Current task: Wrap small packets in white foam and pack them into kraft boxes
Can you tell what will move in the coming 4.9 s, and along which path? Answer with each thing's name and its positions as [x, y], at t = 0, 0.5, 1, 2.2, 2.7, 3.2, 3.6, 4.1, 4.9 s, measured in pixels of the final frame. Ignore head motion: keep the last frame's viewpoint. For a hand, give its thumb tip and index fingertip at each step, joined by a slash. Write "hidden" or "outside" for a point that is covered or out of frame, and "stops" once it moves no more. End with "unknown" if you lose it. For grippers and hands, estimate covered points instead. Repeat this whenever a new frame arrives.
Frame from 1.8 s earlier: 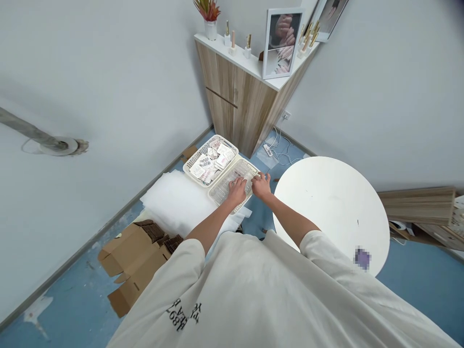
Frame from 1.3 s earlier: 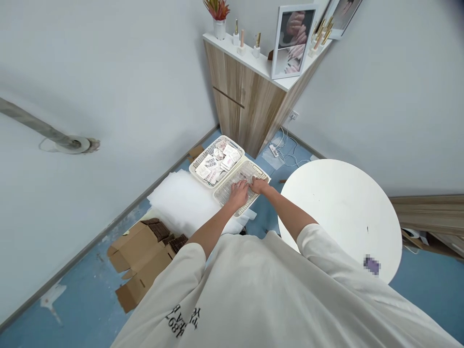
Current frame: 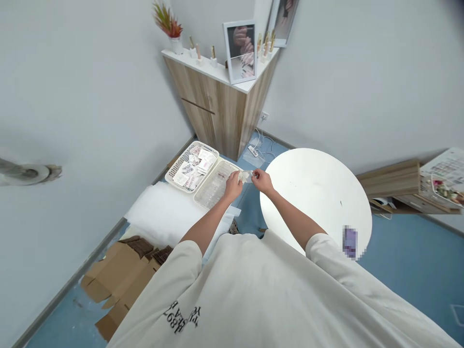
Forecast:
small clear plastic hinged case: [246, 176] [287, 198] [308, 220] stops
left hand: [240, 181]/[241, 170] [282, 200]/[286, 193] [307, 224]/[310, 219] [304, 229]/[306, 219] [308, 220]/[307, 217] [310, 219]/[309, 216] [310, 220]/[308, 217] [307, 220]/[302, 213] [306, 234]/[304, 226]
right hand: [254, 177]/[252, 174] [298, 204]/[296, 200] [318, 229]/[314, 221] [315, 234]/[312, 225] [320, 225]/[314, 226] [321, 226]/[315, 225] [321, 228]/[316, 226] [320, 228]/[313, 226] [319, 235]/[314, 230]

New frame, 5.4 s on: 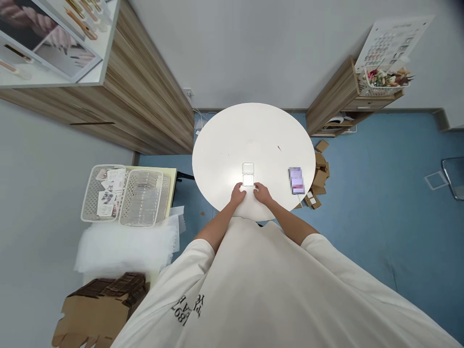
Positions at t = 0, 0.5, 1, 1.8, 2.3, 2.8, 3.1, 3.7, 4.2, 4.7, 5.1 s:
white card of press-on nails: hidden hidden hidden hidden hidden hidden hidden hidden [94, 210] [125, 186] [170, 174]
left hand: [245, 193]/[243, 184] [226, 199]/[224, 193] [168, 205]/[166, 199] [107, 205]/[106, 200] [102, 202]/[100, 194] [104, 200]/[101, 195] [99, 202]/[100, 198] [92, 204]/[90, 199] [94, 207]/[96, 209] [126, 191]/[120, 186] [169, 179]/[168, 172]
right hand: [257, 191]/[254, 185] [246, 192]/[240, 187] [192, 194]/[186, 193] [132, 201]/[128, 201] [125, 198]/[121, 198] [126, 198]/[124, 199] [128, 200]/[126, 201] [127, 205]/[124, 207] [126, 210]/[124, 210] [127, 188]/[133, 187] [170, 176]/[175, 178]

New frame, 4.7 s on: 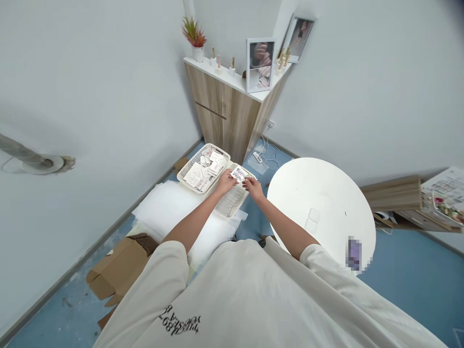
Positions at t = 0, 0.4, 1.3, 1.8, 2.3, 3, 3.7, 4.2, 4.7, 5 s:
small clear plastic hinged case: [312, 221] [312, 221] [312, 221] [314, 220] [313, 220] [316, 222] [312, 224] [311, 223] [293, 210] [285, 201]
white card of press-on nails: [239, 175] [278, 187] [320, 229] [315, 226] [315, 225] [319, 224] [314, 226] [312, 223] [294, 210] [286, 201]
left hand: [239, 179]/[235, 173] [274, 191]/[274, 185] [312, 231]/[310, 222] [314, 232]/[310, 223] [312, 220]/[310, 212] [317, 219]/[318, 213] [309, 233]/[314, 228] [304, 238]/[310, 231] [287, 222]/[292, 215] [279, 214]/[285, 207]
right hand: [245, 179]/[244, 179] [283, 191]/[282, 193] [328, 235]/[324, 232] [322, 231]/[318, 226] [326, 226]/[323, 219] [335, 220]/[327, 217] [319, 237]/[316, 228] [314, 241]/[313, 229] [296, 229]/[295, 215] [288, 221]/[288, 206]

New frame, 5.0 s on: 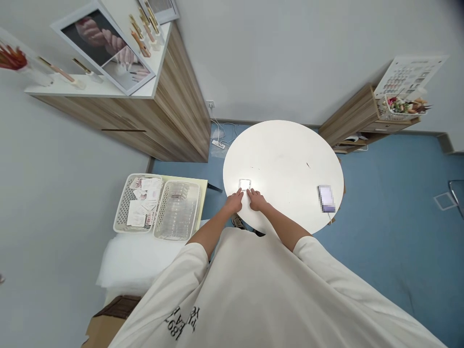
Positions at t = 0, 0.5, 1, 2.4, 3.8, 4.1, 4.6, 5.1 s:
white foam sheet: hidden hidden hidden [154, 263] [194, 255] [223, 240] [266, 210] [275, 195]
left hand: [240, 203]/[245, 192] [238, 208]/[245, 194] [246, 225]/[246, 210] [187, 280]/[182, 264] [204, 281]/[207, 265] [223, 261]/[225, 247] [257, 226]/[257, 215] [264, 216]/[265, 211]
right hand: [252, 205]/[248, 189] [252, 209]/[248, 191] [263, 227]/[261, 211] [208, 278]/[205, 263] [225, 254]/[222, 247] [252, 233]/[248, 225] [288, 201]/[282, 194] [295, 178]/[291, 174]

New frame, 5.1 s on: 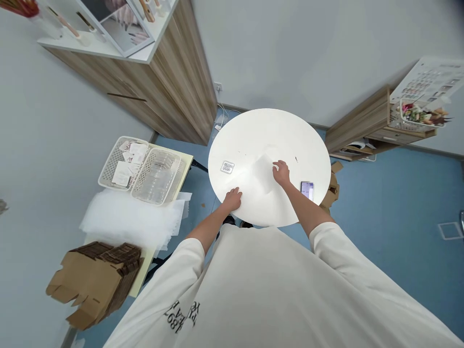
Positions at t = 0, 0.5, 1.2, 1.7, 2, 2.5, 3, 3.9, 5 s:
small clear plastic hinged case: [227, 167] [227, 167] [228, 168] [235, 168] [256, 178] [258, 178] [258, 182] [258, 182] [256, 190]
white card of press-on nails: [227, 167] [227, 167] [228, 168] [236, 169] [257, 178] [259, 179] [259, 180] hidden hidden
left hand: [239, 201]/[242, 196] [252, 192]/[251, 181] [229, 175]/[233, 168] [233, 174]/[239, 167] [253, 183]/[259, 176] [256, 183]/[263, 177] [251, 196]/[255, 185] [246, 185]/[251, 181] [250, 195]/[255, 189]
right hand: [276, 168]/[274, 164] [263, 195]/[260, 189] [255, 195]/[257, 186] [260, 201]/[259, 193] [260, 201]/[259, 193] [262, 198]/[259, 196] [262, 199]/[259, 198] [266, 189]/[266, 190] [258, 198]/[257, 190]

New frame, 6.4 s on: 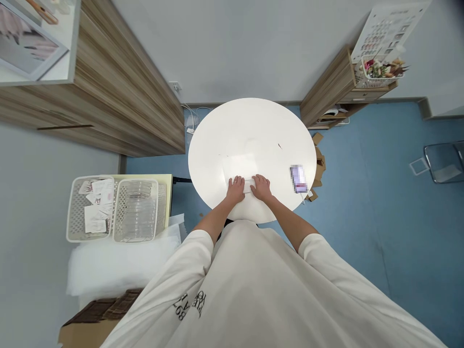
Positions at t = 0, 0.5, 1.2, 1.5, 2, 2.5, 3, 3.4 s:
left hand: [242, 193]/[245, 179] [244, 197]/[246, 190] [246, 191]/[247, 177] [246, 194]/[248, 179] [240, 201]/[247, 190] [238, 200]/[246, 190] [231, 190]/[225, 183] [233, 187]/[229, 186]
right hand: [252, 186]/[253, 178] [255, 194]/[256, 186] [263, 194]/[266, 185] [257, 188]/[262, 186] [255, 186]/[260, 185] [250, 190]/[249, 188] [247, 191]/[246, 183] [246, 191]/[246, 184]

